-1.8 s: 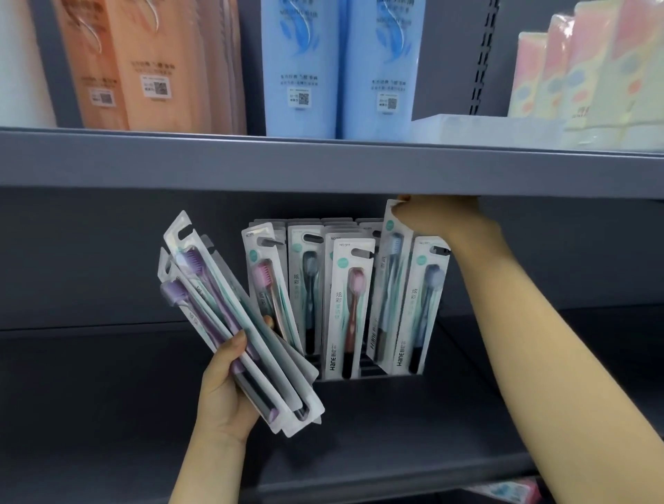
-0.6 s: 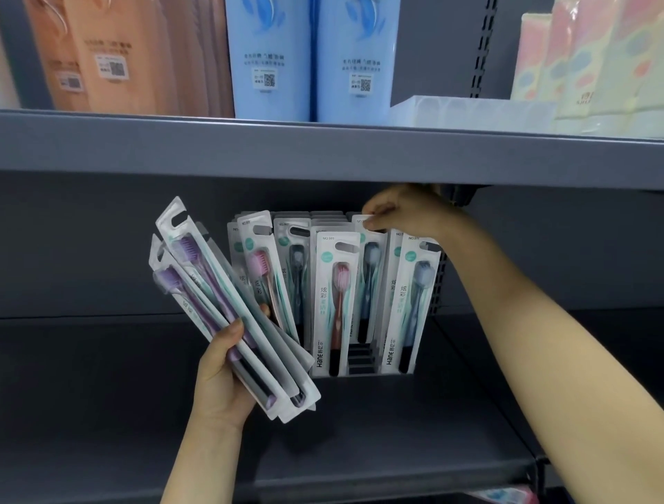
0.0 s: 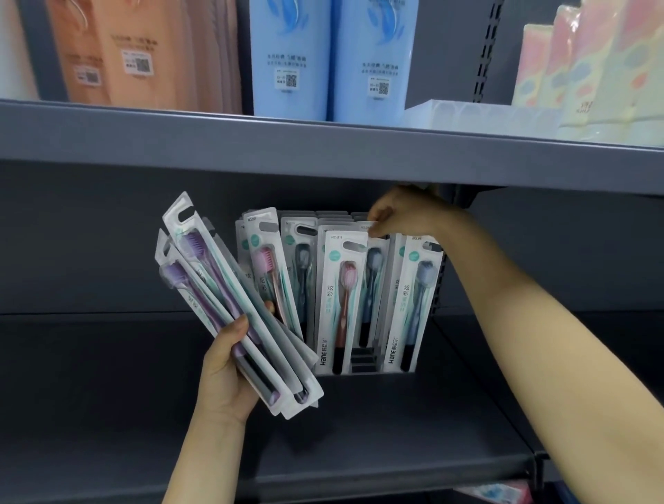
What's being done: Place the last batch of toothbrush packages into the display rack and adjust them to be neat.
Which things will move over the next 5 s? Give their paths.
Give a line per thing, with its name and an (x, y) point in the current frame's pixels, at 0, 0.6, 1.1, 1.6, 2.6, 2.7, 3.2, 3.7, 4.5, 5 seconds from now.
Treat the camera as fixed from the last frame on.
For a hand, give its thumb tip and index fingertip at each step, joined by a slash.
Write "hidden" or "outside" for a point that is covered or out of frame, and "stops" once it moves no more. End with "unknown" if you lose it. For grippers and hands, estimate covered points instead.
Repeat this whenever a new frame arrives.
bunch of purple toothbrush packs: (241, 310) (213, 315) (201, 313) (189, 312) (203, 326) (206, 326) (207, 322) (229, 310) (234, 315) (227, 316)
blue toothbrush pack: (372, 285) (351, 295) (351, 295) (351, 295) (351, 295) hidden hidden hidden hidden hidden
blue toothbrush pack: (301, 282) (298, 281) (299, 282) (288, 254) (322, 310) (323, 310) (365, 293) (373, 266) (373, 281) (373, 287)
pink toothbrush pack: (271, 280) (248, 282) (235, 280) (223, 280) (240, 293) (241, 294) (244, 289) (263, 280) (269, 285) (262, 286)
left hand: (248, 316)/(261, 319) (239, 313)/(253, 322) (226, 314)/(248, 332) (213, 314)/(231, 328) (209, 345)/(243, 327) (212, 346)/(245, 327) (215, 348)/(246, 323) (240, 335)/(260, 312) (244, 339)/(266, 314) (247, 341)/(262, 318)
right hand: (366, 234)/(366, 228) (292, 217)/(298, 211) (300, 212)/(303, 221) (299, 180)/(309, 188) (326, 234)/(319, 237) (308, 244)/(321, 231) (377, 222)/(377, 223) (376, 200)/(380, 190) (370, 236)/(363, 225) (372, 237)/(363, 235)

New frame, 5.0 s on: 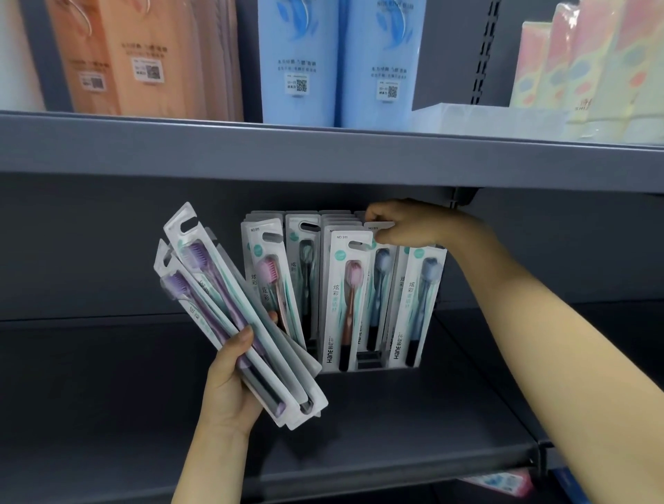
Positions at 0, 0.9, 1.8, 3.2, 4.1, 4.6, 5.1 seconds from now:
bunch of purple toothbrush packs: (241, 320) (221, 324) (171, 326) (164, 313) (150, 316) (157, 321) (160, 323)
blue toothbrush pack: (381, 287) (354, 303) stops
green toothbrush pack: (305, 275) (305, 275) (305, 275) (305, 275) (301, 272) (297, 262) (287, 289)
pink toothbrush pack: (274, 289) (259, 293) (214, 294) (208, 282) (194, 283) (200, 289) (203, 292)
left hand: (263, 344)/(274, 320) (243, 348)/(262, 326) (201, 348)/(224, 325) (192, 330)/(212, 306) (176, 330)/(203, 307) (179, 336)/(207, 312) (182, 340)/(213, 317)
right hand: (377, 237)/(369, 235) (372, 212)/(367, 196) (320, 336)/(363, 310) (303, 213)/(306, 205) (308, 214)/(304, 213) (311, 187)/(313, 200) (288, 206)/(291, 216)

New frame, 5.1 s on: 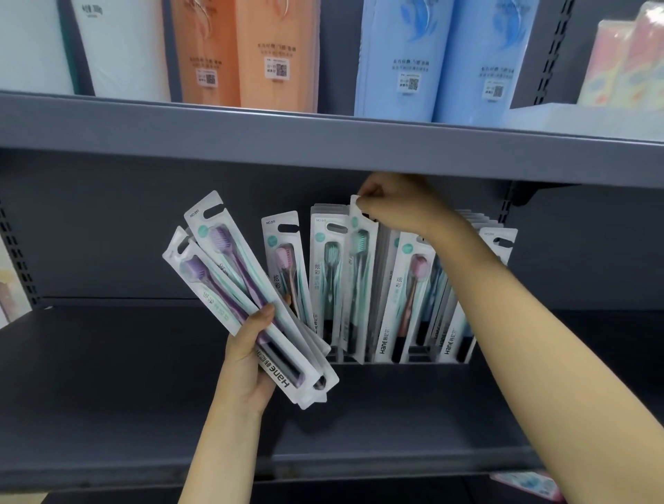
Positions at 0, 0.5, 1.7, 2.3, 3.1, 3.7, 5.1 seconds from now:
bunch of purple toothbrush packs: (251, 303) (239, 308) (232, 307) (252, 308) (269, 324) (256, 315) (290, 305)
green toothbrush pack: (359, 279) (331, 278) (328, 284) (333, 287) (350, 276) stops
pink toothbrush pack: (288, 276) (276, 280) (271, 277) (294, 278) (310, 294) (300, 288) (362, 283)
left hand: (281, 319)/(289, 301) (267, 320)/(277, 303) (269, 320)/(270, 300) (277, 333)/(292, 309) (301, 341)/(310, 316) (290, 337)/(290, 310) (330, 344)/(329, 305)
right hand: (362, 199)/(362, 209) (336, 211)/(341, 216) (329, 219)/(333, 222) (329, 211)/(333, 203) (315, 298)/(318, 312) (375, 273)/(372, 277) (361, 230)/(381, 227)

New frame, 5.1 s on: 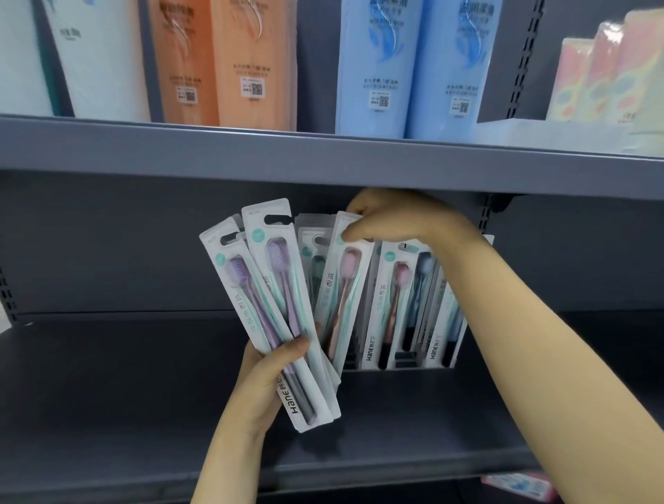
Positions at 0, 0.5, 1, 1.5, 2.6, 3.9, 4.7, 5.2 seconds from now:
bunch of purple toothbrush packs: (274, 315) (266, 312) (266, 310) (262, 311) (269, 312) (298, 318) (287, 321) (280, 317)
pink toothbrush pack: (343, 291) (374, 275) (356, 266) (353, 268) (353, 276) (353, 271) stops
pink toothbrush pack: (392, 303) (392, 303) (392, 303) (392, 303) (392, 303) (392, 299) (370, 283) (373, 299)
left hand: (312, 353)/(313, 313) (312, 346)/(307, 309) (314, 346)/(301, 310) (301, 335)/(294, 311) (309, 340)/(301, 314) (333, 349)/(326, 318) (327, 355)/(325, 324) (328, 340)/(320, 320)
right hand: (342, 239)/(361, 236) (368, 211)/(382, 203) (345, 221)/(349, 217) (340, 227)/(338, 219) (340, 237)/(354, 232) (362, 346)/(392, 329) (343, 338)/(349, 336) (341, 311)/(350, 305)

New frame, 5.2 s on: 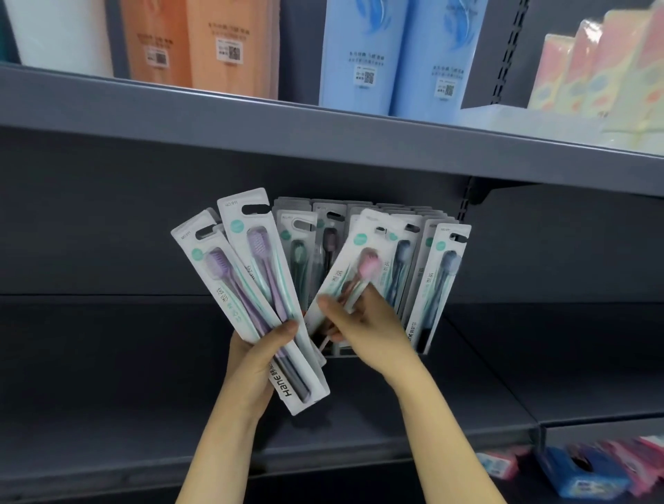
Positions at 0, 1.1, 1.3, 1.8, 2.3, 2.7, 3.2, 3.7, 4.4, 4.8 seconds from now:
bunch of purple toothbrush packs: (255, 301) (228, 303) (225, 303) (220, 302) (218, 298) (218, 297) (216, 296) (220, 297) (232, 300) (229, 304)
pink toothbrush pack: (351, 285) (336, 271) (333, 274) (330, 267) stops
left hand: (303, 326)/(297, 305) (281, 322)/(272, 309) (275, 323)/(270, 314) (269, 321)/(261, 304) (263, 317)/(255, 298) (261, 316)/(255, 294) (259, 316)/(252, 292) (270, 314)/(255, 292) (277, 320)/(278, 308) (281, 325)/(276, 312)
right hand: (318, 296)/(328, 291) (352, 241)/(357, 249) (351, 250)/(352, 254) (340, 243)/(347, 242) (342, 240)/(345, 247) (343, 240)/(343, 250) (341, 240)/(341, 249) (337, 239)/(341, 249) (345, 250)/(333, 242) (353, 230)/(354, 224)

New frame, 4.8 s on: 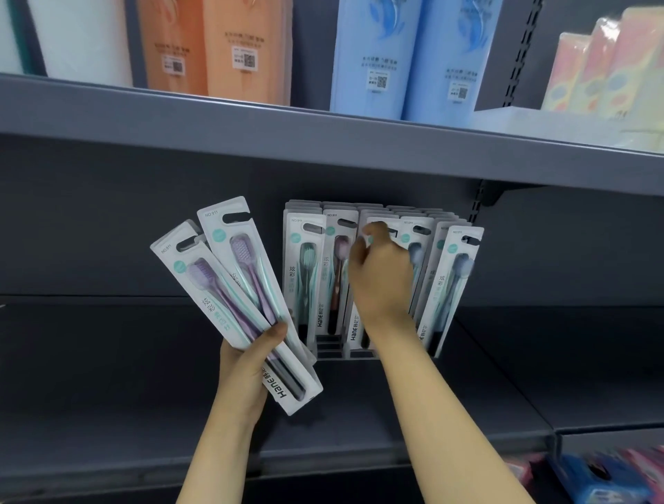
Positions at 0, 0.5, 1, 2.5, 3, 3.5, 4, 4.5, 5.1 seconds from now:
bunch of purple toothbrush packs: (243, 307) (244, 307) (247, 308) (252, 302) (257, 304) (253, 306) (255, 305) (251, 306) (249, 303)
pink toothbrush pack: (367, 283) (377, 282) (378, 265) (346, 284) (348, 276) stops
pink toothbrush pack: hidden hidden hidden (377, 270) (377, 270) (375, 280) (384, 261) (354, 274) (356, 278)
left hand: (293, 327)/(289, 314) (294, 332)/(283, 306) (298, 330)/(288, 306) (306, 327)/(295, 303) stops
right hand: (364, 233)/(366, 227) (382, 251)/(394, 253) (385, 223)/(390, 237) (343, 246)/(357, 251) (353, 243)/(365, 248) (379, 246)/(387, 255) (386, 227)/(395, 237) (358, 245)/(362, 257) (361, 249)/(364, 258)

